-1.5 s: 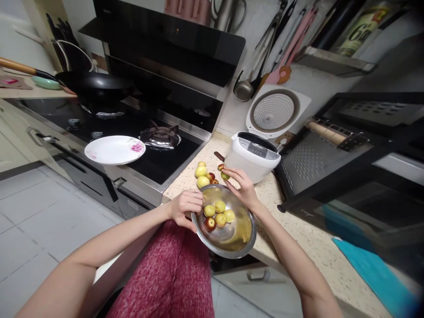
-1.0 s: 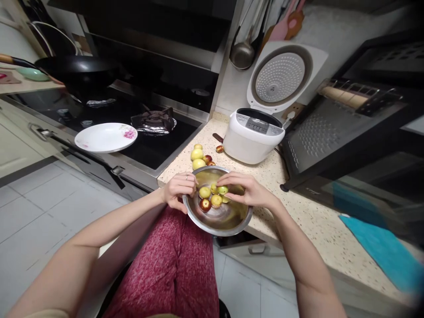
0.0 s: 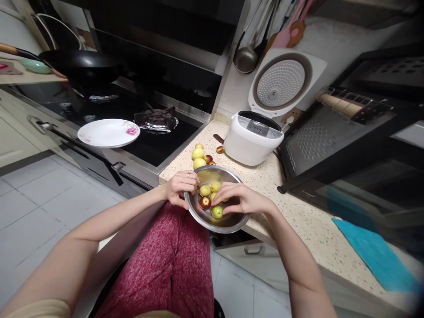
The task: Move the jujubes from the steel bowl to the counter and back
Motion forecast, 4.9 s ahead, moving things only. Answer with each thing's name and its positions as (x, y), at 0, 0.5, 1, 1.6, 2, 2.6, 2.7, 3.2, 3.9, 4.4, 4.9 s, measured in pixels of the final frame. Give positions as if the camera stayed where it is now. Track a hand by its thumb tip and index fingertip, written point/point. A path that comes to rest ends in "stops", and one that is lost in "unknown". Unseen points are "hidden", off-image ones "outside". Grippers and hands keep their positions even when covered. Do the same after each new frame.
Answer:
green jujube with brown speck: (217, 211) (224, 205) stops
red and yellow mottled jujube: (220, 149) (219, 150) (220, 150) (224, 196) (215, 212) (214, 208) stops
dark red jujube: (212, 163) (212, 163) (212, 163) (212, 163) (212, 163) (212, 163) (212, 163) (211, 164) (218, 159) (218, 179) (223, 179)
left hand: (189, 214)/(192, 199) (192, 214)/(192, 199) (189, 219)/(191, 199) (190, 214)/(191, 199) (190, 212)/(191, 199) (190, 215)/(191, 199) (190, 215)/(191, 200) (191, 227)/(189, 204) (183, 226)/(184, 202) (193, 173)/(203, 171) (203, 173)/(212, 164)
right hand: (221, 215)/(212, 208) (223, 154)/(216, 153) (220, 151)/(215, 150) (225, 203)/(219, 193) (220, 217)/(207, 214) (225, 181)/(221, 180) (231, 168)/(227, 168) (218, 169)/(215, 162) (218, 164)/(216, 157) (220, 184)/(214, 177) (226, 182)/(217, 179)

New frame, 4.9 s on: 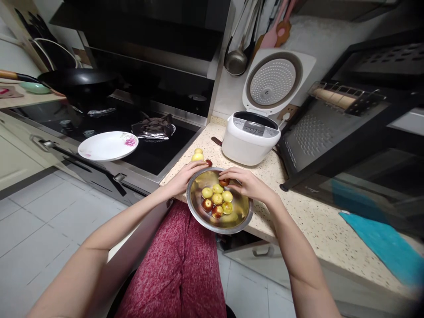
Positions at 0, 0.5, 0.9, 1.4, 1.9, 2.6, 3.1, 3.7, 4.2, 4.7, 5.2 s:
dark red jujube: (224, 182) (216, 182) (208, 182) stops
half red, half yellow jujube: (208, 163) (208, 163) (208, 163) (208, 163) (208, 163) (211, 164) (229, 177) (226, 185) (226, 186) hidden hidden
left hand: (203, 178)/(211, 168) (197, 174)/(203, 168) (198, 174)/(203, 168) (197, 173)/(201, 167) (189, 172)/(200, 166) (191, 212)/(203, 197) (190, 211)/(202, 196) (190, 210)/(203, 196) (186, 193)/(200, 184) (189, 157)/(205, 148) (188, 156)/(196, 151)
right hand: (227, 185)/(217, 183) (221, 185)/(210, 180) (219, 186)/(208, 183) (218, 188)/(209, 187) (217, 162)/(213, 159) (212, 169)/(207, 163) (230, 183)/(227, 174) (228, 190)/(219, 184) (225, 191)/(216, 188) (227, 185)/(221, 187) (227, 185)/(222, 188)

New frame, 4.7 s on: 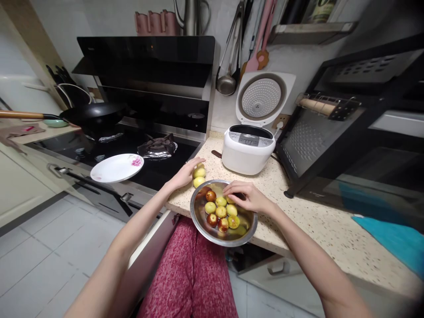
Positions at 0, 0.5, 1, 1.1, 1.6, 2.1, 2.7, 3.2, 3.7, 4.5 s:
small yellow-green jujube: (200, 166) (193, 167) (192, 169) (192, 168) (206, 199) (204, 210) stops
left hand: (191, 172)/(205, 162) (190, 171)/(197, 165) (192, 174)/(195, 169) (193, 172)/(195, 168) (211, 207)/(214, 197) (212, 215)/(214, 208) (197, 173)/(202, 171) (202, 180)/(205, 178) (204, 191)/(207, 183) (199, 180)/(197, 181)

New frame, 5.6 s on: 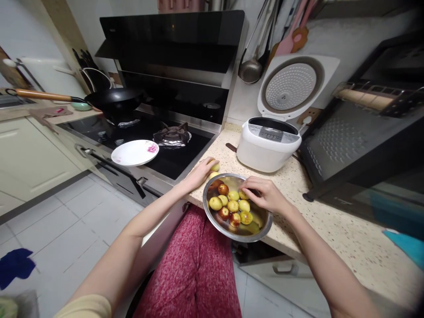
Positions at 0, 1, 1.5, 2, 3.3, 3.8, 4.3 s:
large pale yellow jujube: (215, 167) (239, 187) (236, 194) (235, 193) (239, 194) stops
large pale yellow jujube: (213, 175) hidden hidden (214, 173) (228, 201) (233, 207) (233, 206)
left hand: (215, 171)/(222, 164) (231, 190)/(245, 181) (220, 182)/(226, 173) (217, 179)/(220, 170) (227, 213)/(239, 200) (228, 211)/(237, 204) (219, 184)/(224, 182)
right hand: (244, 189)/(240, 194) (238, 198)/(236, 178) (240, 202)/(230, 186) (239, 202)/(231, 186) (240, 202)/(233, 188) (242, 202)/(235, 186) (246, 191)/(240, 187)

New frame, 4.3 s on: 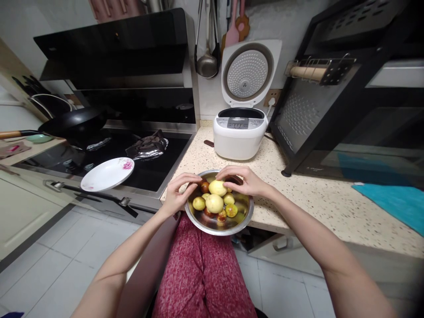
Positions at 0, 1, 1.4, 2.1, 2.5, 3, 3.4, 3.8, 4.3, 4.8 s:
steel bowl: (219, 203) (220, 202) (219, 181) (217, 176) (214, 167) (206, 158) (205, 158) (208, 155) (212, 156) (227, 162)
green jujube with brown speck: (231, 210) (232, 210) (230, 188) (227, 185) (223, 177) hidden hidden hidden hidden hidden
red and yellow mottled jujube: (222, 215) (222, 216) (222, 192) (218, 189) (215, 182) hidden hidden hidden hidden hidden
dark red jujube: (205, 187) (205, 187) (205, 172) hidden hidden hidden hidden hidden hidden hidden
large pale yellow jujube: (217, 188) (218, 187) (217, 170) (211, 169) (205, 166) (200, 161) (200, 160) (198, 165) (199, 166) hidden
large pale yellow jujube: (214, 203) (216, 203) (215, 182) (206, 183) (203, 181) (193, 172) (191, 172) hidden hidden hidden
small yellow-green jujube: (229, 200) (229, 199) (227, 181) (226, 176) (225, 168) hidden hidden hidden hidden hidden
left hand: (197, 185)/(202, 182) (208, 230)/(223, 216) (207, 199)/(217, 186) (206, 191)/(204, 166) (212, 186)/(205, 158) (208, 176)/(199, 152) (206, 175)/(195, 153) (206, 176)/(196, 154) (207, 178)/(197, 154) (217, 198)/(220, 173)
right hand: (223, 185)/(217, 183) (225, 171)/(223, 174) (231, 165)/(229, 165) (232, 162)/(241, 170) (227, 151)/(234, 158) (215, 142)/(219, 145) (214, 138)/(218, 141) (216, 137)/(219, 140) (217, 138)/(219, 142) (239, 145)/(250, 151)

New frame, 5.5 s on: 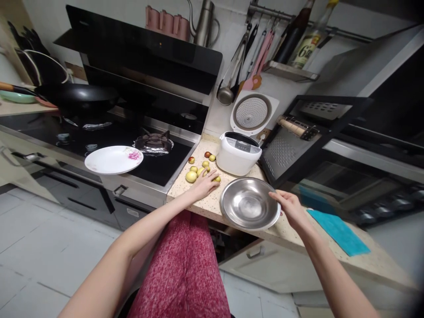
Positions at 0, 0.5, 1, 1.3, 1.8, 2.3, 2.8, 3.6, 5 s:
steel bowl: (250, 204) (228, 211) (225, 209) (225, 211) (224, 210) (225, 211) (225, 211) (227, 207) (227, 207)
yellow-green jujube: (217, 178) (217, 178) (217, 178) (217, 178) (223, 178) (233, 188) (226, 199) (231, 199) (234, 199)
left hand: (218, 186)/(221, 187) (206, 173)/(213, 168) (208, 190)/(215, 197) (209, 190)/(217, 195) (208, 191)/(216, 196) (208, 191)/(216, 197) (209, 191)/(215, 198) (209, 194)/(216, 183) (205, 185)/(211, 181)
right hand: (267, 192)/(279, 205) (243, 197)/(250, 206) (233, 179)/(237, 186) (222, 179)/(215, 175) (220, 182)/(214, 178) (227, 195)/(221, 188) (221, 204)/(214, 201) (223, 207)/(219, 204) (222, 190)/(215, 187)

